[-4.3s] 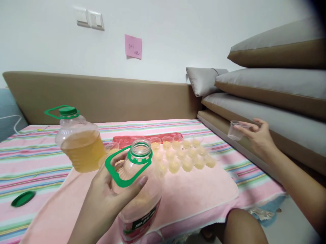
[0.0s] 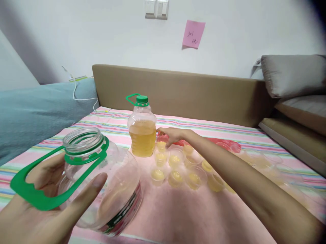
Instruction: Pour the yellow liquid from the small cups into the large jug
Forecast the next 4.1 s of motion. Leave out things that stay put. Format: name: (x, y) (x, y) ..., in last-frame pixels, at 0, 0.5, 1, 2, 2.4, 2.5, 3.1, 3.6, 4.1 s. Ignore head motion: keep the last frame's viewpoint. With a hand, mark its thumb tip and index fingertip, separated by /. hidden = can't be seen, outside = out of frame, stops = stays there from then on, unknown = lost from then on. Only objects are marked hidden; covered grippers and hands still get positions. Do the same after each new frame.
large open jug with green handle and pink label: hidden hidden (200, 224) (264, 230) (266, 226) (265, 224) (253, 215) (251, 214) (249, 215)
small clear plastic cup: (162, 143) (179, 124) (280, 110) outside outside outside hidden hidden hidden
right hand: (167, 148)/(155, 132) (177, 127)/(180, 108) (261, 106)/(260, 91) (312, 141)/(283, 121) (307, 141)/(274, 123) (309, 139)/(275, 122) outside/(289, 122) (305, 151)/(286, 124) (303, 156)/(276, 123)

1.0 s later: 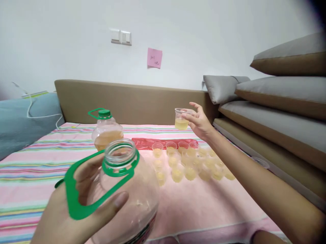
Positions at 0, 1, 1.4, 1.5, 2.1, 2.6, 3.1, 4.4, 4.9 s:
large open jug with green handle and pink label: (126, 197) (173, 193) (176, 191) (176, 190) (171, 187) (171, 187) (170, 187) (170, 190) (170, 190)
small clear plastic cup: (182, 119) (199, 135) (195, 136) (196, 136) (195, 135) (191, 134) (191, 131) (192, 130) (193, 130)
left hand: (135, 181)/(117, 155) (183, 180)/(167, 153) (185, 174)/(170, 150) (185, 173)/(169, 149) (181, 163)/(166, 147) (179, 161)/(167, 144) (178, 161)/(167, 147) (179, 165)/(167, 148) (180, 165)/(167, 147)
right hand: (182, 116)/(190, 105) (201, 134)/(195, 124) (197, 134)/(191, 126) (197, 133)/(191, 125) (195, 136)/(188, 125) (187, 140)/(184, 126) (186, 143)/(181, 126) (187, 146)/(181, 126) (188, 148)/(181, 128)

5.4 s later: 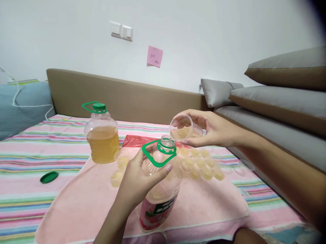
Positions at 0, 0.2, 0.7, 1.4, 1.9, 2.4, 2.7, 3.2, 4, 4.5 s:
small clear plastic cup: (186, 129) (185, 129) (186, 128) (185, 128) (185, 127) (184, 127) (183, 127) (183, 127) (180, 125) (178, 124)
right hand: (180, 144)/(175, 126) (181, 145)/(175, 126) (182, 145)/(174, 125) (181, 144)/(173, 125) (181, 143)/(173, 125) (180, 143)/(172, 127) (181, 143)/(171, 127) (182, 141)/(171, 127) (181, 142)/(168, 127) (182, 141)/(167, 127)

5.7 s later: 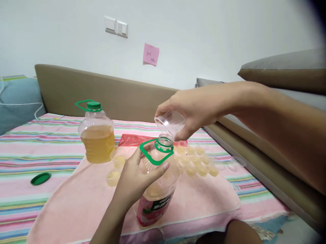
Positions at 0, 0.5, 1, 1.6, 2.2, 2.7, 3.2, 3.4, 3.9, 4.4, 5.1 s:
small clear plastic cup: (171, 123) (167, 122) (160, 119) (161, 118) (161, 119) (160, 119) (160, 122) stops
left hand: (169, 160)/(158, 144) (166, 158)/(155, 143) (163, 155)/(156, 141) stops
right hand: (176, 142)/(159, 127) (172, 140)/(159, 127) (165, 134)/(156, 123) (166, 133)/(163, 124) (170, 133)/(153, 123) (171, 133)/(155, 123) (173, 132)/(151, 126) (173, 134)/(149, 126) unknown

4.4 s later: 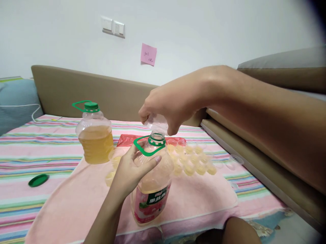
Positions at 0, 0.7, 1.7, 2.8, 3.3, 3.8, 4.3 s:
small clear plastic cup: (157, 123) (157, 122) (157, 121) (156, 122) (154, 121) (158, 121) (163, 121)
right hand: (170, 133)/(146, 126) (172, 130)/(145, 124) (171, 130)/(144, 125) (170, 130)/(144, 125) (166, 131)/(145, 125) (171, 131)/(148, 124) (177, 131)/(150, 123)

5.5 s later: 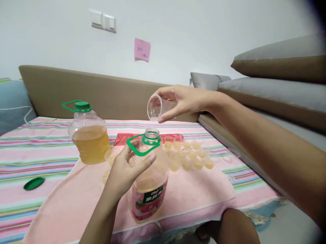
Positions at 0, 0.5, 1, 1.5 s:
large open jug with green handle and pink label: (149, 176) (152, 175) (154, 173) (155, 171)
small clear plastic cup: (160, 108) (237, 120) (243, 146) (236, 151)
right hand: (160, 123)/(153, 110) (233, 120)/(234, 113) (240, 140)/(248, 141) (234, 146)/(243, 147)

